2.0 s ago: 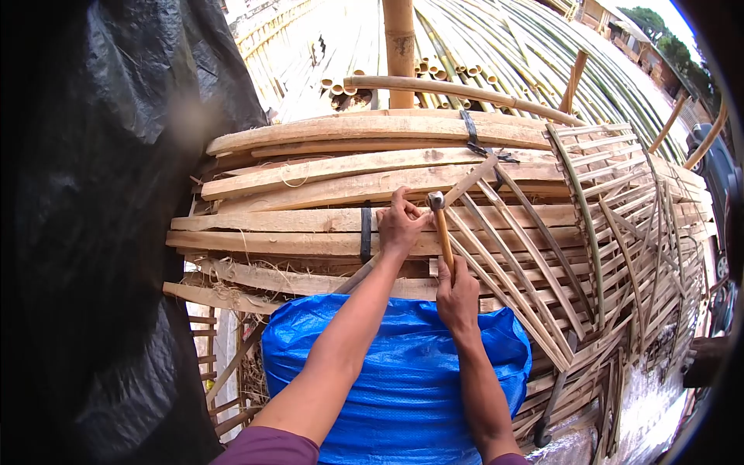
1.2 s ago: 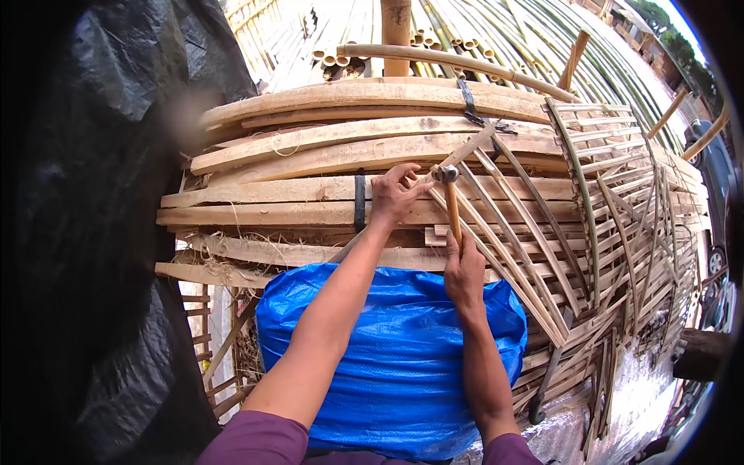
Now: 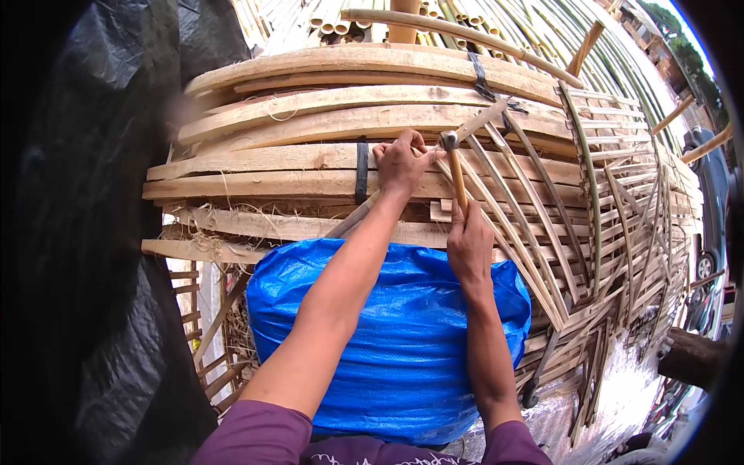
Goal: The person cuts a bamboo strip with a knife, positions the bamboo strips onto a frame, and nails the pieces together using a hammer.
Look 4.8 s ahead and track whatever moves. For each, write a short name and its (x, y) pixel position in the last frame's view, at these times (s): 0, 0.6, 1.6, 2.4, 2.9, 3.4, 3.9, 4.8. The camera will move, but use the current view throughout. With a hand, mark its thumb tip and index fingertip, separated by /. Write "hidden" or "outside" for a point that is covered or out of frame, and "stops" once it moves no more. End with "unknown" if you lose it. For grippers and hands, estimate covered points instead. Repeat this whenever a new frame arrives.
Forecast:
hammer with wooden handle: (458, 178) (465, 177) (459, 184) (472, 183) (458, 168) (464, 166) (465, 174) (474, 165)
comb-shaped bamboo slat frame: (479, 172) (477, 176) (480, 176) (486, 171) (487, 166) (486, 172) (485, 168) (499, 160)
left hand: (443, 155)/(427, 150) (443, 154)/(416, 134) (398, 177)/(390, 157) (411, 172)/(407, 160) (415, 163)/(416, 150) (391, 154)/(389, 136) (414, 159)/(404, 140) (445, 145)/(448, 137)
right hand: (455, 206)/(462, 210) (458, 205)/(462, 207) (454, 206)/(462, 216) (464, 210)/(466, 215) (455, 188)/(462, 195) (459, 188)/(468, 195) (460, 198)/(467, 205) (469, 185)/(474, 188)

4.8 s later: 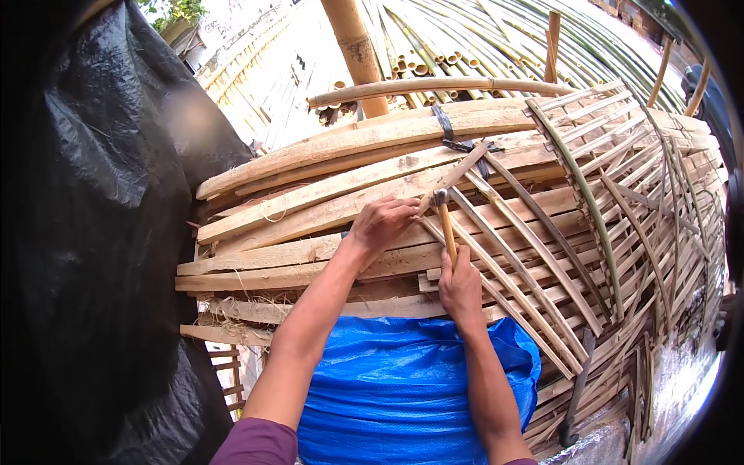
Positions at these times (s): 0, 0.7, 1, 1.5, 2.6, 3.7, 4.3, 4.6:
hammer with wooden handle: (448, 230) (444, 232) (443, 230) (441, 232) (447, 230) (462, 244) (481, 248) (427, 289)
comb-shaped bamboo slat frame: (474, 216) (478, 219) (478, 217) (477, 215) (478, 224) (488, 226) (495, 212) (483, 225)
left hand: (416, 217)/(417, 209) (419, 212)/(424, 196) (415, 214)/(429, 196) (417, 212)/(427, 201) (404, 238)/(404, 217) (409, 228)/(402, 209) (397, 240)/(384, 225) (388, 233)/(378, 223)
right hand: (445, 253)/(453, 252) (442, 254)/(452, 258) (442, 253)/(452, 257) (441, 252)/(451, 258) (447, 260)/(459, 259) (462, 265)/(474, 262) (467, 293)/(473, 292) (424, 314)/(434, 316)

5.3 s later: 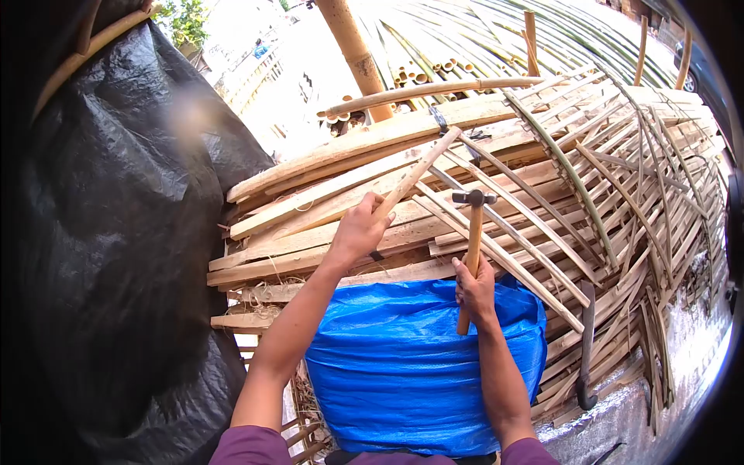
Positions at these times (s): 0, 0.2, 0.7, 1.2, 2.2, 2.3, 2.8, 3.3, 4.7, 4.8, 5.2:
hammer with wooden handle: (474, 242) (491, 246) (513, 262) (515, 261) (476, 237) (482, 238) (477, 239) (479, 241) (448, 246) (448, 245) (440, 224)
comb-shaped bamboo slat frame: (460, 192) (456, 146) outside (423, 179) (409, 148) (403, 128) (409, 111) (424, 173) (432, 160) stops
left hand: (391, 219)/(378, 203) (378, 186)/(367, 178) (192, 18)/outside (385, 231)/(389, 220) (390, 179)/(379, 171) (387, 153)/(374, 144) (396, 120)/(379, 108) (397, 226)/(389, 216) (412, 203)/(399, 206) (411, 203)/(397, 204) (396, 191)/(394, 199)
right hand: (454, 259)/(463, 267) (466, 258)/(473, 267) (478, 267)/(483, 275) (484, 263)/(489, 272) (464, 253)/(463, 260) (470, 252)/(469, 261) (467, 252)/(464, 257) (468, 253)/(464, 259) (444, 258)/(447, 268) (445, 257)/(447, 267) (439, 242)/(444, 245)

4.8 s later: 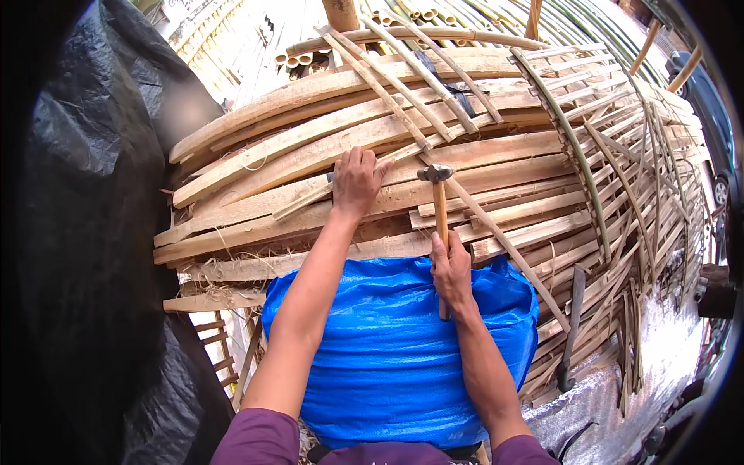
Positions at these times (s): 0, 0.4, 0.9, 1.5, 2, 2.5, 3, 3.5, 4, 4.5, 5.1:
hammer with wooden handle: (441, 221) (436, 196) (435, 149) (427, 151) (428, 190) (444, 200) (464, 186) (493, 208) stops
comb-shaped bamboo slat frame: (422, 113) (421, 113) (413, 113) (410, 122) (411, 116) (409, 100) (398, 23) (455, 38) (434, 76) (470, 100) (489, 126)
left hand: (391, 163)/(373, 164) (373, 147)/(369, 156) (371, 150)/(369, 168) (371, 150)/(370, 168) (372, 149)/(371, 166) (385, 155)/(364, 152) (374, 53)/(346, 55) (399, 59)/(365, 63) (419, 124)/(381, 127) (423, 153)/(384, 155) (408, 189)/(379, 183)
right hand: (435, 235)/(434, 245) (430, 218)/(434, 219) (431, 179)/(437, 182) (427, 176)/(437, 191) (427, 210)/(439, 214) (438, 220)/(443, 221) (466, 197)/(476, 193) (435, 74)/(428, 66) (433, 121)/(416, 118) (435, 151)/(424, 153) (429, 178)/(420, 177)

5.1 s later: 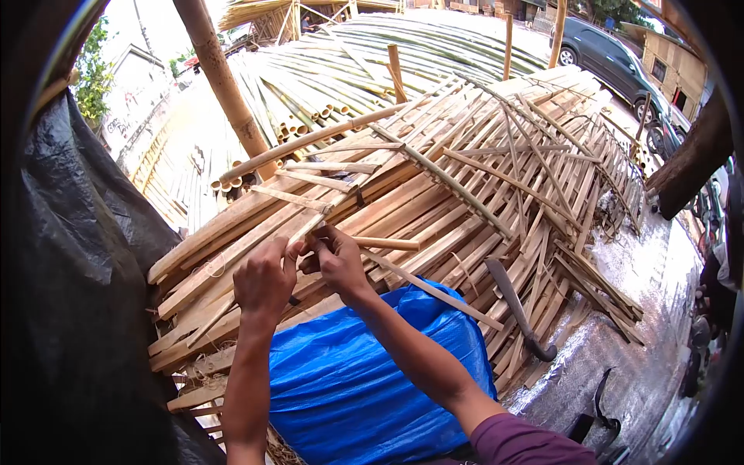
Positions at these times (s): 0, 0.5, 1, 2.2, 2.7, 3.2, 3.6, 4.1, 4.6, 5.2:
comb-shaped bamboo slat frame: (331, 195) (335, 204) (348, 221) (339, 217) (340, 233) (344, 234) (340, 229) (341, 228) (331, 217) (330, 224)
left hand: (296, 244)/(284, 248) (305, 258)/(293, 261) (324, 275)/(309, 273) (330, 270)/(316, 270) (323, 277)/(306, 275) (322, 275)/(306, 273) (318, 271)/(303, 269) (318, 280)/(307, 278) (311, 273)/(300, 275) (309, 273)/(300, 275)
right hand: (310, 237)/(306, 238) (317, 251)/(313, 249) (338, 265)/(337, 263) (346, 256)/(343, 252) (336, 267)/(333, 269) (334, 266)/(324, 273) (343, 249)/(336, 272) (336, 260)/(333, 277) (323, 251)/(321, 275) (321, 251)/(321, 271)

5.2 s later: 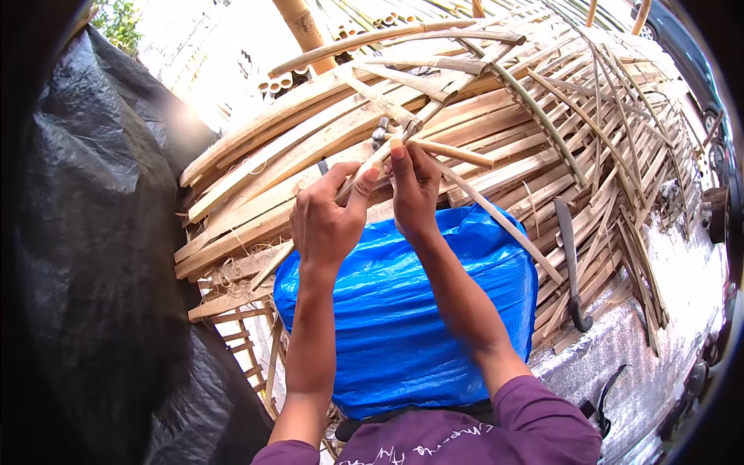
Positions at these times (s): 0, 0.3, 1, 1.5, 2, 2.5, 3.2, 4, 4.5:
comb-shaped bamboo slat frame: (418, 105) (417, 114) (420, 102) (417, 105) (430, 153) (418, 108) (422, 125) stops
left hand: (373, 168)/(359, 172) (370, 172)/(353, 173) (380, 162)/(362, 169) (374, 165)/(351, 165) (400, 209)/(372, 209) (398, 151)/(375, 148) (445, 251)/(440, 233) (371, 253)/(377, 252) (369, 262)/(375, 257)
right hand: (393, 142)/(387, 169) (385, 152)/(386, 175) (387, 142)/(394, 165) (416, 186)/(414, 215) (465, 241)/(462, 268) (485, 239)/(474, 269) (442, 262)/(455, 265) (462, 274)/(438, 244) (470, 244)/(473, 267)

